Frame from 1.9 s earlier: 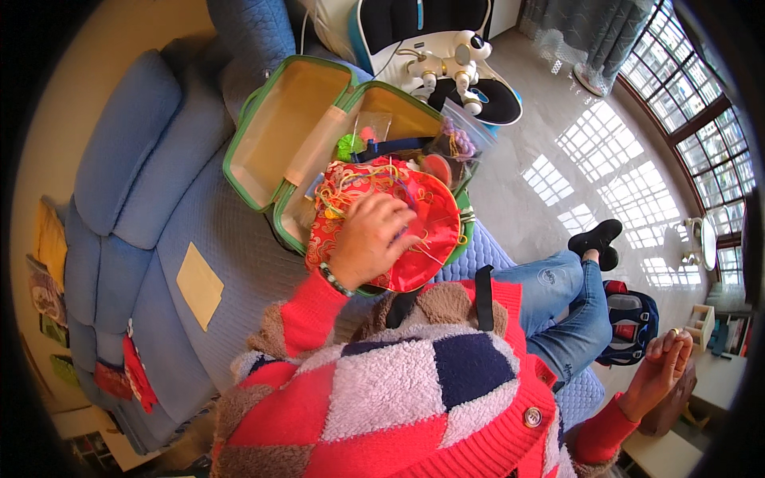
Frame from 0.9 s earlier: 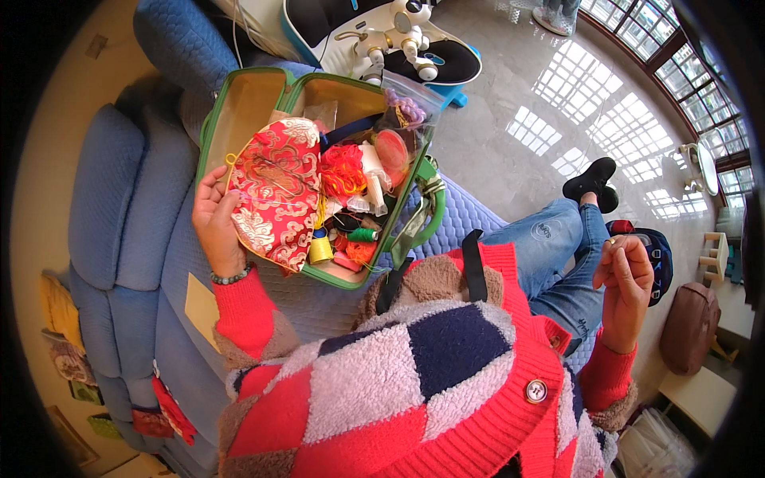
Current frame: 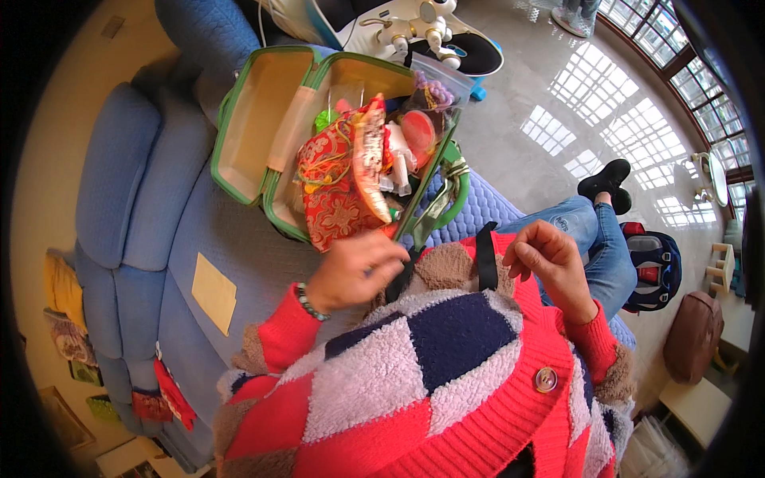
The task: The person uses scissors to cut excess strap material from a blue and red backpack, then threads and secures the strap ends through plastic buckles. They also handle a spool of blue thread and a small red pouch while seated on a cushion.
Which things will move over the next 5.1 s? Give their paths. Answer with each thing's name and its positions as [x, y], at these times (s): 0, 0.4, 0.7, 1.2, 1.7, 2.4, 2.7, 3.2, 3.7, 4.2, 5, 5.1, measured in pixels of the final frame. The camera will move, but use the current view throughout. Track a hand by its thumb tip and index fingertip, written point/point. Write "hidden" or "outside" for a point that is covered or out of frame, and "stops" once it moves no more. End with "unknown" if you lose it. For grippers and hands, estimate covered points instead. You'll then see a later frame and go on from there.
red brocade pouch: [343, 177] [356, 163] [379, 166] stops
yellow spool of blue thread: [342, 226] [342, 226] [340, 222] [505, 218] [556, 244] [588, 170] [580, 208] [582, 224] [580, 233] [581, 238] [575, 209] [572, 209]
left hand: [382, 255]/[385, 248] [337, 227]/[341, 208] [324, 221]/[332, 208] [468, 199]/[483, 190] [580, 245]/[571, 225] [595, 148]/[602, 161] [584, 196]/[589, 193] [591, 222]/[592, 206] [589, 232]/[589, 214] [590, 247]/[589, 222] [581, 197]/[581, 199] [580, 196]/[579, 199]
right hand: [519, 246]/[516, 249] [533, 249]/[529, 252] [537, 246]/[533, 251] [570, 259]/[563, 259] [608, 244]/[598, 240] [642, 262]/[638, 261] [596, 265]/[594, 267] [594, 264]/[591, 267] [595, 260]/[596, 263] [594, 258]/[594, 263] [583, 264]/[580, 266] [579, 267]/[578, 268]

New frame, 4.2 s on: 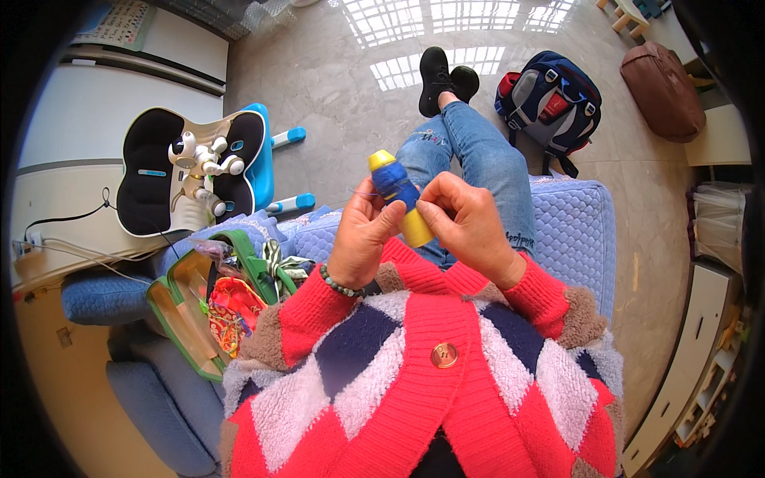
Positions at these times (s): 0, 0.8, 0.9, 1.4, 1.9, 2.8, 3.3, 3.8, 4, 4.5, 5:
yellow spool of blue thread: [399, 197] [368, 186] [366, 188] [367, 189] [368, 191] [393, 209] [402, 210] [404, 212] [403, 213] [401, 208] [375, 211]
left hand: [403, 202]/[397, 174] [352, 180]/[369, 168] [351, 180]/[368, 171] [344, 180]/[364, 172] [341, 181]/[369, 164] [379, 200]/[395, 183] [396, 209]/[406, 184] [395, 213]/[409, 188] [395, 215]/[409, 188] [398, 212]/[404, 182] [365, 202]/[375, 175]
right hand: [421, 203]/[427, 204] [410, 223]/[415, 223] [411, 227]/[415, 226] [408, 236]/[401, 230] [412, 244]/[402, 236] [413, 226]/[427, 227] [415, 224]/[428, 225] [425, 231]/[437, 235] [424, 232]/[436, 235] [417, 222]/[431, 225] [415, 239]/[418, 229]

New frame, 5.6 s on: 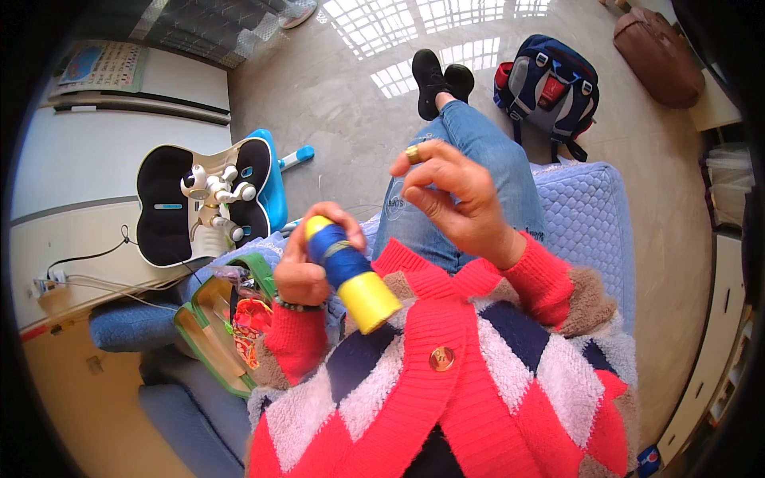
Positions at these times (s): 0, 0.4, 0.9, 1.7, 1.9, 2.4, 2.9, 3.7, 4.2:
yellow spool of blue thread: [349, 272] [347, 192] [350, 213] [287, 205] [300, 192] [330, 200] [326, 214] [320, 263] [326, 249]
left hand: [315, 280]/[340, 216] [336, 211]/[318, 177] [335, 232]/[318, 183] [262, 224]/[259, 160] [291, 213]/[257, 165] [319, 219]/[289, 165] [309, 231]/[283, 167] [292, 253]/[321, 197] [320, 241]/[334, 212]
right hand: [404, 195]/[407, 193] [379, 277]/[381, 275] [375, 269]/[372, 267] [382, 303]/[382, 297] [379, 308]/[379, 303] [376, 278]/[372, 276] [370, 271]/[369, 269] [430, 219]/[432, 234] [498, 196]/[502, 203]

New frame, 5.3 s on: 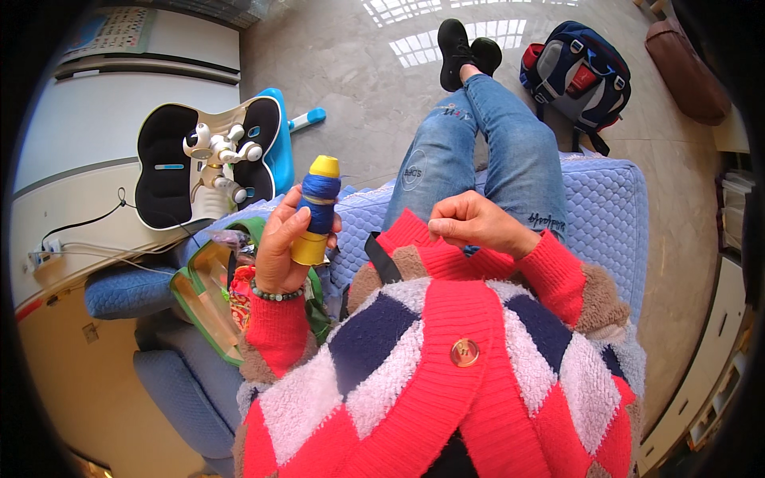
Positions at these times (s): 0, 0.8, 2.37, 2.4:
yellow spool of blue thread: [316, 209] [366, 205] [219, 310] [220, 305]
left hand: [305, 208]/[324, 184] [359, 207]/[364, 186] [212, 317]/[209, 301] [215, 312]/[212, 295]
right hand: [431, 225]/[435, 242] [428, 238]/[435, 236] [410, 210]/[415, 209] [407, 211]/[413, 211]

